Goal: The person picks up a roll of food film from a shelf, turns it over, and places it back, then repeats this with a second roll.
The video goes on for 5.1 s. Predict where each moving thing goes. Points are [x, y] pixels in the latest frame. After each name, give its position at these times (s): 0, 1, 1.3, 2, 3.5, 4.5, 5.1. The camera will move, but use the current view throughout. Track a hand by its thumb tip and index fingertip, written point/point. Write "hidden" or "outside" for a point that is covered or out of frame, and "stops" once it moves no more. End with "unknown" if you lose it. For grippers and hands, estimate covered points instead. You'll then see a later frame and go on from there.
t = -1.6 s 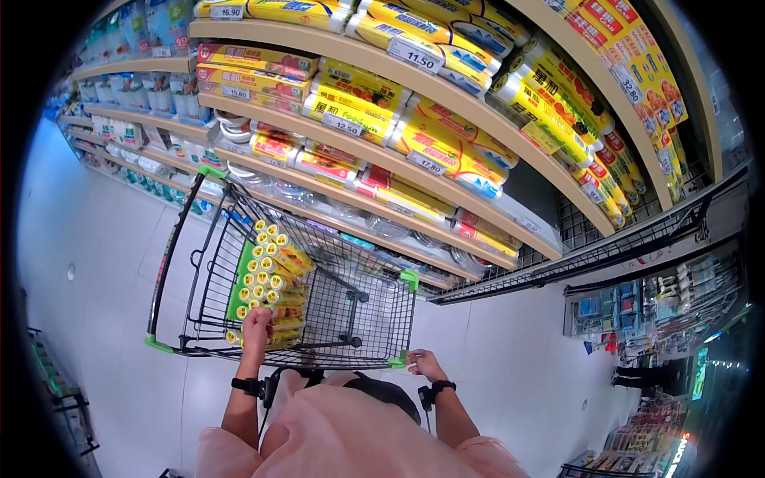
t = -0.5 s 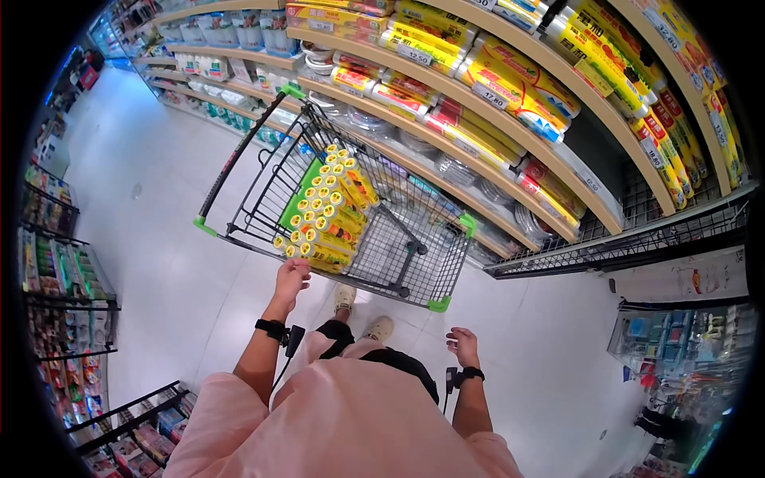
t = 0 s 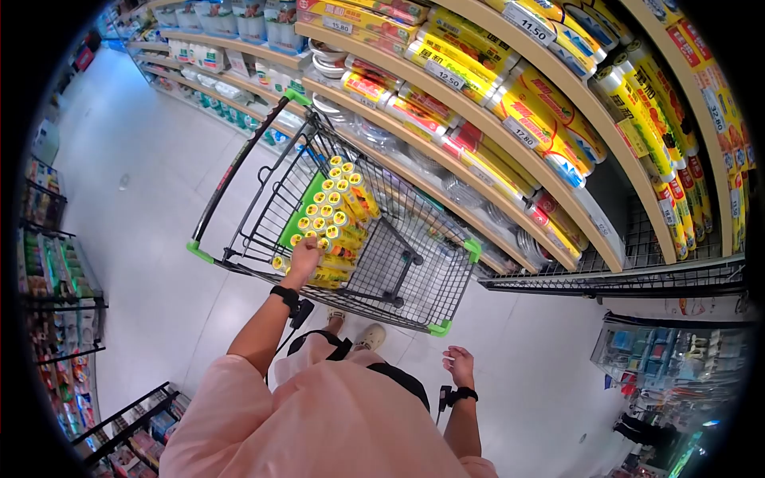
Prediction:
yellow food film roll: hidden [350, 214] [393, 227] [532, 286] [579, 289] [579, 295] [583, 297]
left hand: [322, 251]/[316, 240] [357, 232]/[358, 214] [402, 233]/[400, 209] [544, 292]/[552, 255] [567, 272]/[561, 253] [575, 273]/[561, 263] [579, 277]/[579, 254]
right hand: [451, 351]/[449, 348] [460, 341]/[458, 339] [473, 316]/[471, 313] [515, 293]/[525, 272] [601, 311]/[598, 296] [599, 317]/[594, 304] [598, 319]/[597, 304]

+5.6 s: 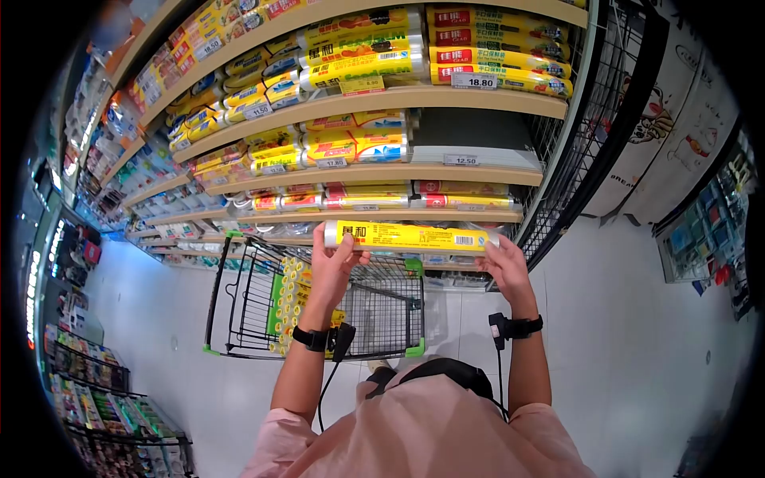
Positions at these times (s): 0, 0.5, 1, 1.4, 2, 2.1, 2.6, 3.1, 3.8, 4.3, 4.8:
yellow food film roll: [411, 237] [393, 243] [447, 231] [437, 228] [471, 223] [467, 212] [414, 242] [409, 220] [479, 145] [487, 142] [486, 138]
left hand: [344, 232]/[340, 222] [391, 236]/[365, 211] [382, 245]/[374, 226] [355, 226]/[364, 233] [403, 263]/[394, 250] [413, 272]/[407, 260] [357, 217]/[341, 186] [343, 220]/[336, 208] [418, 157]/[406, 139] [443, 142]/[427, 137] [440, 146]/[424, 135]
right hand: [489, 243]/[481, 235] [442, 265]/[446, 229] [462, 225]/[464, 212] [495, 220]/[481, 212] [439, 256]/[441, 229] [435, 260]/[436, 228] [446, 274]/[438, 244] [477, 243]/[494, 222] [529, 166]/[543, 146] [509, 155]/[519, 141] [513, 154]/[518, 149]

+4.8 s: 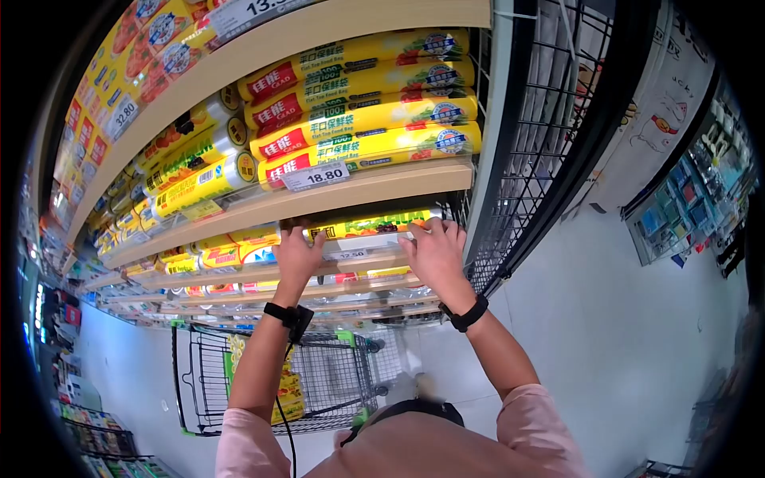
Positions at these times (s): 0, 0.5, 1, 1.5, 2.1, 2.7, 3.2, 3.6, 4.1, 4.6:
yellow food film roll: [368, 226] [356, 211] hidden hidden hidden hidden hidden hidden hidden hidden
yellow food film roll: hidden hidden hidden hidden [251, 350] [245, 356] [247, 382] [273, 377] [261, 355] [233, 357]
left hand: [322, 238]/[304, 225] [305, 315]/[299, 307] [275, 389]/[273, 385] [242, 372]/[239, 367] [254, 353]/[243, 338] [249, 357]/[240, 348] [244, 376]/[233, 362] [271, 398]/[249, 365] [243, 382]/[237, 362] [189, 371]/[186, 353]
right hand: [406, 242]/[413, 230] [395, 250]/[396, 241] [337, 362]/[337, 359] [319, 400]/[323, 397] [336, 409]/[338, 405] [341, 406]/[345, 402] [300, 401]/[299, 373] [283, 392]/[281, 367] [259, 357]/[265, 341] [279, 347]/[274, 339]

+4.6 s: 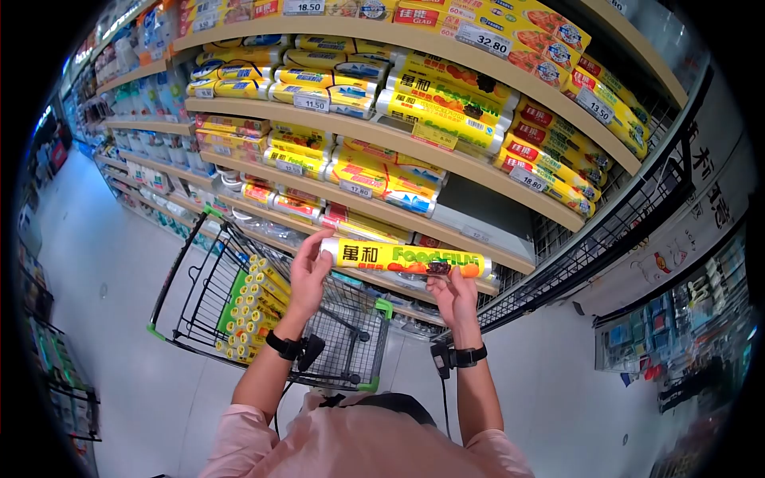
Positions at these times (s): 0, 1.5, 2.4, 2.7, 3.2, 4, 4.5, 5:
yellow food film roll: [405, 258] [411, 261] [428, 279] [442, 277] [428, 287] [499, 238] [496, 222] [486, 204]
left hand: [330, 250]/[330, 233] [349, 248]/[344, 230] [389, 292]/[389, 283] [384, 296]/[389, 293] [375, 297]/[377, 279] [395, 311]/[394, 294] [365, 315]/[359, 299] [345, 305]/[340, 292]
right hand: [457, 267]/[446, 261] [473, 278]/[467, 267] [410, 292]/[422, 270] [454, 272]/[458, 262] [450, 284]/[433, 287] [516, 236]/[501, 239] [506, 216]/[498, 219] [503, 218]/[503, 219]

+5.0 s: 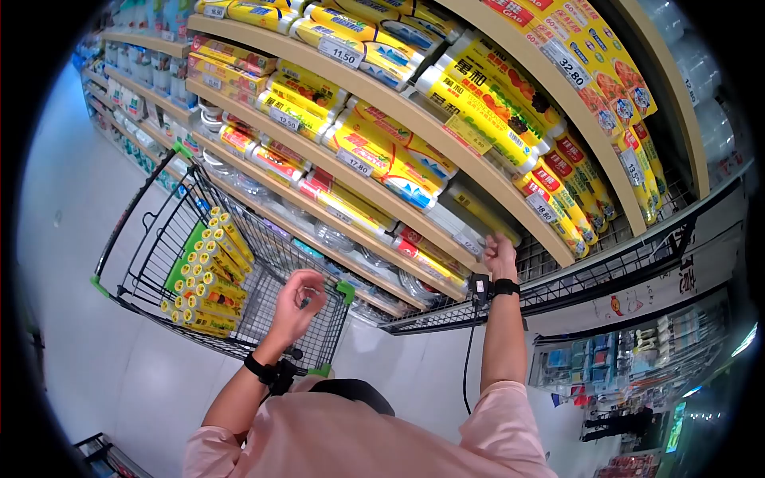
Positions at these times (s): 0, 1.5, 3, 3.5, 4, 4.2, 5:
yellow food film roll: hidden [218, 284] [436, 325] [445, 328] [440, 332] [439, 318] [413, 331]
left hand: [323, 299]/[321, 284] [219, 292]/[215, 278] [403, 321]/[410, 329] [459, 363]/[469, 339] [456, 363]/[468, 340] [461, 372]/[472, 345] [436, 349]/[439, 345]
right hand: [498, 233]/[496, 234] [345, 345]/[347, 342] [482, 369]/[498, 345] [474, 369]/[495, 347] [469, 379]/[487, 354] [477, 384]/[499, 356] [478, 387]/[497, 366]

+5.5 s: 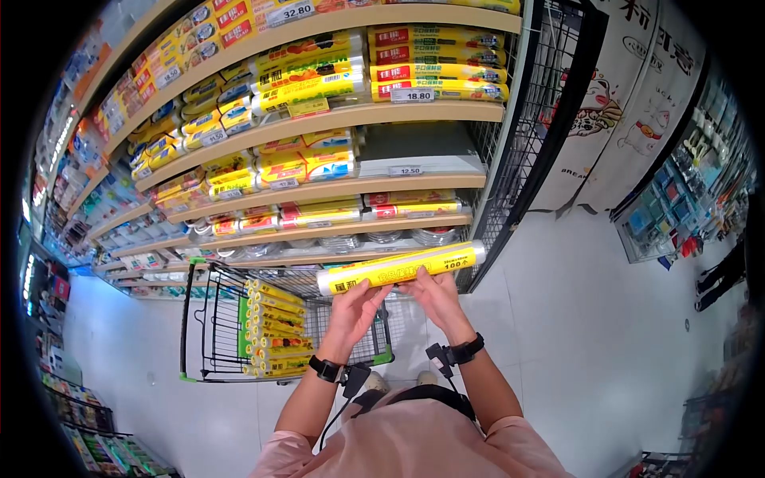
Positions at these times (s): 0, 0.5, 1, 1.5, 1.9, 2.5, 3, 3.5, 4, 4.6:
yellow food film roll: [402, 268] [391, 264] [431, 193] [432, 158] [414, 128] stops
yellow food film roll: hidden hidden hidden hidden hidden hidden hidden [274, 347] [272, 342] [266, 312]
left hand: [362, 279]/[370, 266] [326, 276]/[337, 267] [304, 295]/[307, 287] [314, 288]/[315, 280] [312, 284]/[312, 278] [292, 310]/[292, 309] [268, 346]/[267, 346] [268, 342]/[256, 340] [276, 343]/[266, 338] [276, 314]/[260, 298]
right hand: [420, 266]/[411, 263] [388, 261]/[386, 258] [434, 184]/[435, 184] [438, 146]/[433, 152] [429, 160]/[427, 156] [409, 244]/[406, 246] [382, 276]/[380, 276] [380, 301]/[379, 300] [376, 305]/[377, 304] [339, 325]/[339, 310]

